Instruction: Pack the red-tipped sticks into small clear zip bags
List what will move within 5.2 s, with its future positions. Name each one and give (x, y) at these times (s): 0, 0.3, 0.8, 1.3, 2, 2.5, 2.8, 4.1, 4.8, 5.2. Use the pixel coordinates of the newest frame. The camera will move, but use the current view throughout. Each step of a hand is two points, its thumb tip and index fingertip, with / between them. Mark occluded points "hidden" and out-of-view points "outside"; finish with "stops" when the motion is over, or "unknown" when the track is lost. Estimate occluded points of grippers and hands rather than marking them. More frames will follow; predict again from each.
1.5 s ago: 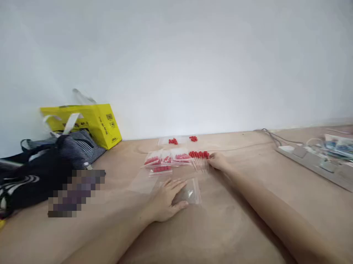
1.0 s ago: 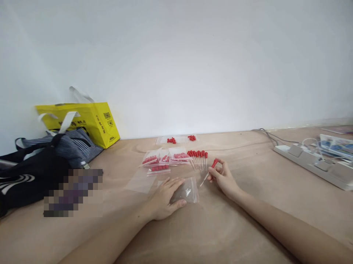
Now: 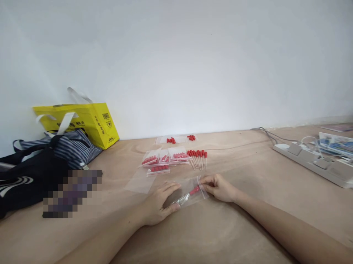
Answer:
red-tipped stick: (206, 160) (206, 160) (210, 166) (205, 181) (189, 195) (189, 195) (189, 195) hidden hidden hidden
red-tipped stick: hidden (203, 159) (203, 159) (203, 159) (203, 159) (203, 160) (206, 162) (185, 189) (185, 189) hidden
red-tipped stick: hidden hidden hidden hidden hidden hidden (202, 160) (202, 160) (204, 163) (211, 178)
right hand: (200, 187)/(198, 191) (208, 154)/(208, 154) (212, 152)/(212, 156) (214, 168)/(216, 171) (204, 172)/(202, 173) (202, 152)/(204, 153) (209, 151)/(210, 153) (202, 179)/(204, 181) (205, 151)/(206, 156) (217, 164)/(219, 169)

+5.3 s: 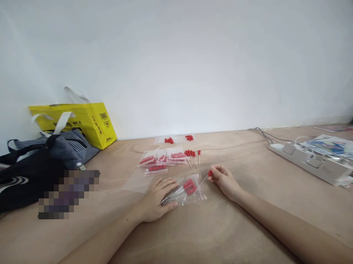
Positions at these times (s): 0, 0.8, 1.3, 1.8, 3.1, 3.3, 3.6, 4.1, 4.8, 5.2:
clear zip bag: (186, 191) (186, 191) (187, 192) (187, 191) (183, 189) (182, 190) (186, 197) (177, 186) (181, 184) (180, 180)
red-tipped stick: (204, 180) (185, 192) hidden hidden hidden hidden hidden hidden hidden hidden
red-tipped stick: (199, 158) (199, 158) (197, 159) (210, 172) (184, 195) hidden hidden hidden hidden hidden
left hand: (177, 204)/(180, 186) (177, 205)/(179, 186) (177, 207)/(180, 187) (176, 205)/(180, 185) (177, 203)/(180, 185) (176, 204)/(180, 186) (171, 200)/(181, 186) (175, 209)/(180, 201) (169, 194)/(176, 194) (171, 192)/(173, 194)
right hand: (211, 167)/(212, 171) (198, 178)/(200, 180) (195, 152)/(196, 153) (213, 158)/(216, 161) (196, 195)/(197, 196) (197, 198)/(198, 201) (206, 188)/(200, 183) (197, 191)/(195, 192) (197, 191)/(197, 192) (196, 190)/(194, 189)

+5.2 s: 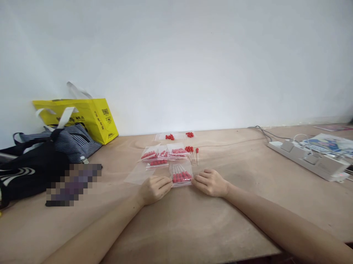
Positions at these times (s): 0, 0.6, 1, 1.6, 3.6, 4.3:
clear zip bag: (180, 174) (180, 171) (179, 170) (178, 173) (163, 153) (163, 153)
clear zip bag: (140, 174) (140, 174) (140, 174) (140, 174) (139, 216) hidden
left hand: (171, 185)/(173, 187) (176, 182)/(180, 183) (179, 181)/(182, 183) (174, 183)/(164, 189) (115, 230)/(129, 207) unknown
right hand: (195, 184)/(193, 184) (188, 181)/(188, 181) (186, 181)/(184, 181) (190, 180)/(188, 182) (190, 185)/(188, 183) (198, 188)/(193, 187)

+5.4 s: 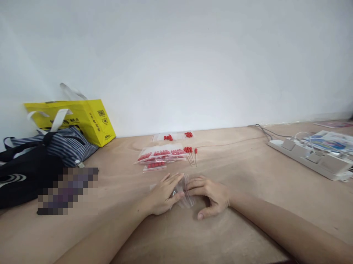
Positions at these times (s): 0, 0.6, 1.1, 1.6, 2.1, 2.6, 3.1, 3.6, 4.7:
clear zip bag: (178, 191) (178, 187) (181, 184) (181, 184) (182, 183) (184, 186) (183, 187) (184, 187) (181, 186)
red-tipped stick: (196, 156) (196, 156) (197, 158) (206, 172) (189, 180) (184, 190) (182, 189) (182, 189) hidden
red-tipped stick: hidden hidden hidden (192, 155) (192, 155) (192, 155) (192, 155) (194, 156) (183, 190)
left hand: (184, 194)/(185, 175) (178, 195)/(181, 177) (180, 193)/(182, 176) (179, 191)/(180, 175) (179, 192)/(181, 174) (175, 200)/(180, 182) stops
right hand: (200, 225)/(184, 199) (196, 174)/(193, 176) (195, 148)/(197, 150) (216, 159)/(217, 162) (197, 173)/(201, 173) (191, 186)/(192, 186) (195, 152)/(195, 155) (196, 146)/(196, 150) (192, 189)/(195, 188)

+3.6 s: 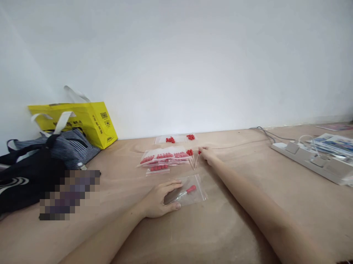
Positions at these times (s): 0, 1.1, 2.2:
red-tipped stick: (197, 159) (187, 194) (187, 194)
red-tipped stick: (193, 158) (193, 158) (203, 159)
right hand: (198, 149)/(199, 152) (196, 192)/(198, 192) (201, 148)/(200, 151)

